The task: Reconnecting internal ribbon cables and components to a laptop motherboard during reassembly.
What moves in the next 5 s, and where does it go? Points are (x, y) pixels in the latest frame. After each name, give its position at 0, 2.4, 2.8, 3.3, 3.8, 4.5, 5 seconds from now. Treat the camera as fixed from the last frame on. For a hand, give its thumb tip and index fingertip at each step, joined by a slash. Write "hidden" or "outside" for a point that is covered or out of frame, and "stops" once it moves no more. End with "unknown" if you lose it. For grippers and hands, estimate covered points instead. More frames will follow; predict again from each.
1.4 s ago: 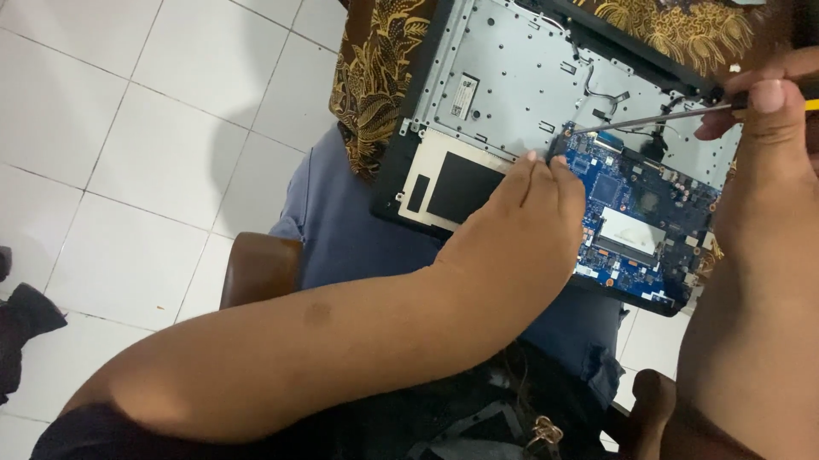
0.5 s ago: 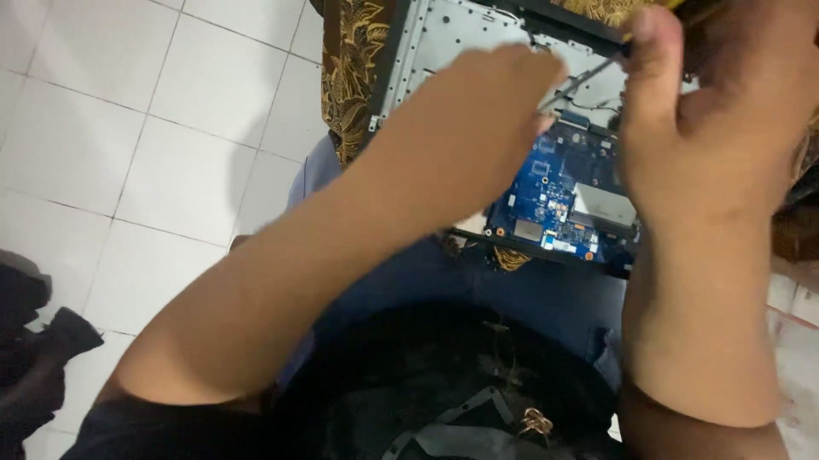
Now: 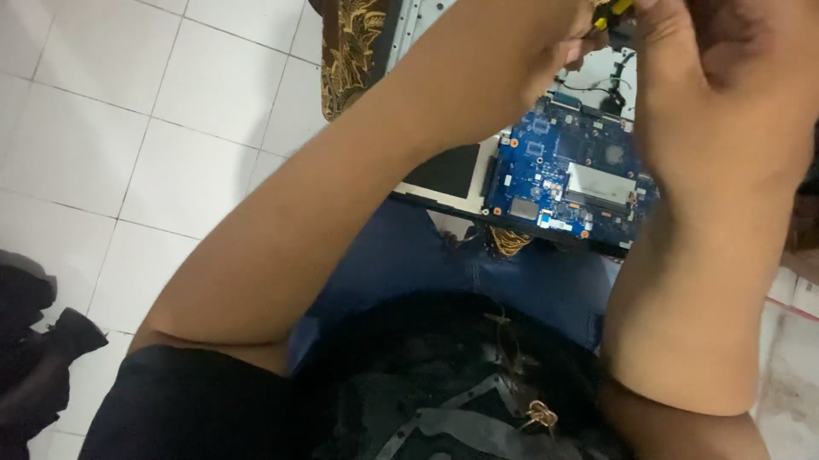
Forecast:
yellow and black screwdriver: (607, 13) hidden (806, 124) (764, 116) (761, 110) (779, 220) (743, 280)
left hand: (573, 50)/(577, 56) (490, 121)/(481, 160) (537, 140)/(504, 125) (539, 135)/(517, 119) (538, 136)/(519, 117) (708, 183)/(697, 178) (695, 212)/(695, 214)
right hand: outside outside (766, 108)/(776, 94) (737, 103)/(746, 97) (741, 106)/(744, 99) (720, 186)/(699, 199) (656, 234)/(685, 223)

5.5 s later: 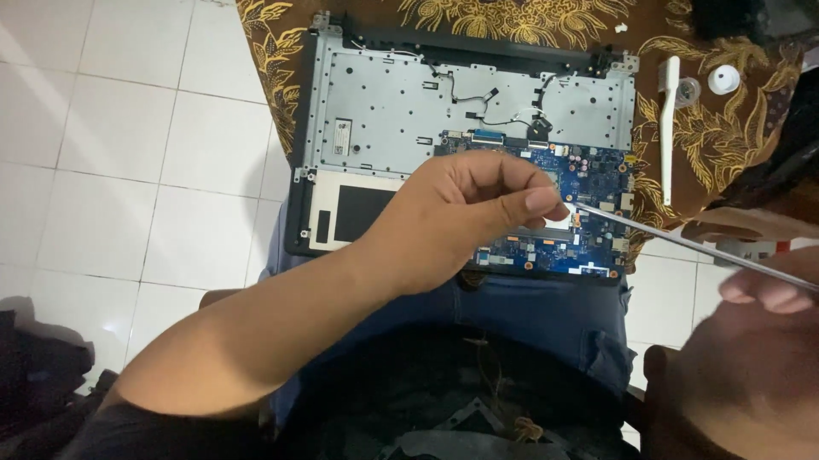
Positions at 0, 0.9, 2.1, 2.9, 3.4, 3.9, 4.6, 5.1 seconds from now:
yellow and black screwdriver: (729, 258) (715, 254) hidden (724, 196) (711, 203) (703, 213) (701, 199) (705, 209)
left hand: (542, 198)/(557, 200) (541, 200)/(547, 207) (533, 280)/(551, 189) (536, 275)/(546, 188) (535, 277)/(546, 188) (540, 266)/(549, 187) (659, 235)/(647, 223) (643, 221)/(614, 235)
right hand: (793, 285)/(813, 257) (754, 383)/(782, 287) unknown

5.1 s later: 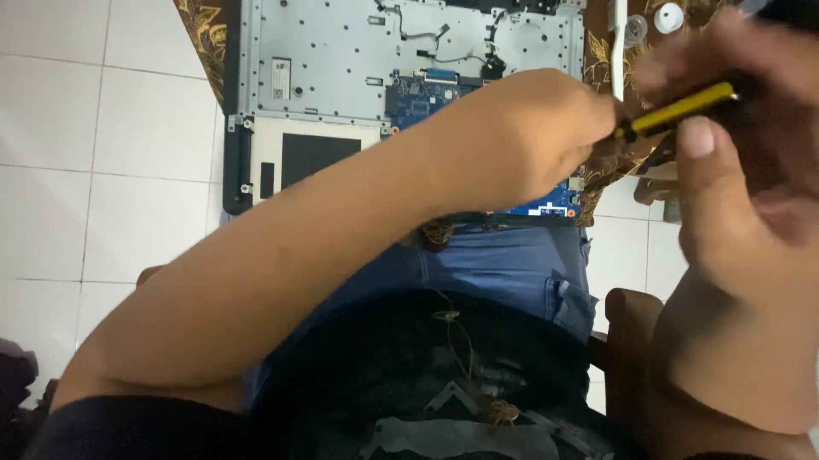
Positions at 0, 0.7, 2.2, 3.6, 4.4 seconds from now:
yellow and black screwdriver: (646, 123) (637, 110) (791, 73) (667, 36) (695, 33)
left hand: (591, 149)/(564, 166) (594, 150)/(553, 146) (512, 194)/(517, 123) (461, 209)/(461, 111) (461, 169)/(465, 106)
right hand: (680, 126)/(704, 54) (673, 115)/(702, 48) outside (639, 45)/(641, 49) (658, 31)/(677, 30)

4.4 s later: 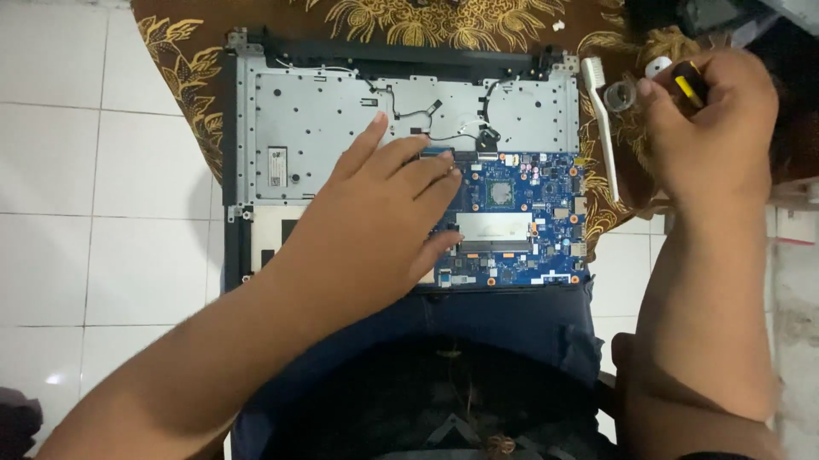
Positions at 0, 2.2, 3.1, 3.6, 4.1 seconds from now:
yellow and black screwdriver: (687, 87) hidden (637, 131) (617, 130) (611, 131)
left hand: (458, 243)/(459, 180) (466, 222)/(472, 220) (480, 292)/(465, 180) stops

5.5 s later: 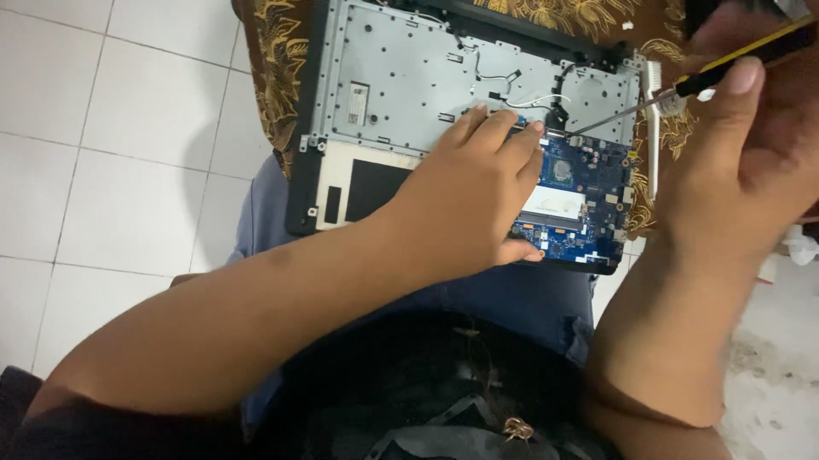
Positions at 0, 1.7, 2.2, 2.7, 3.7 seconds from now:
yellow and black screwdriver: (691, 84) (663, 91) (671, 89) (667, 87) (740, 165)
left hand: (535, 262)/(534, 153) (638, 111)/(631, 113) (638, 111)/(632, 116) (617, 107)/(605, 127) (577, 214)/(573, 149)

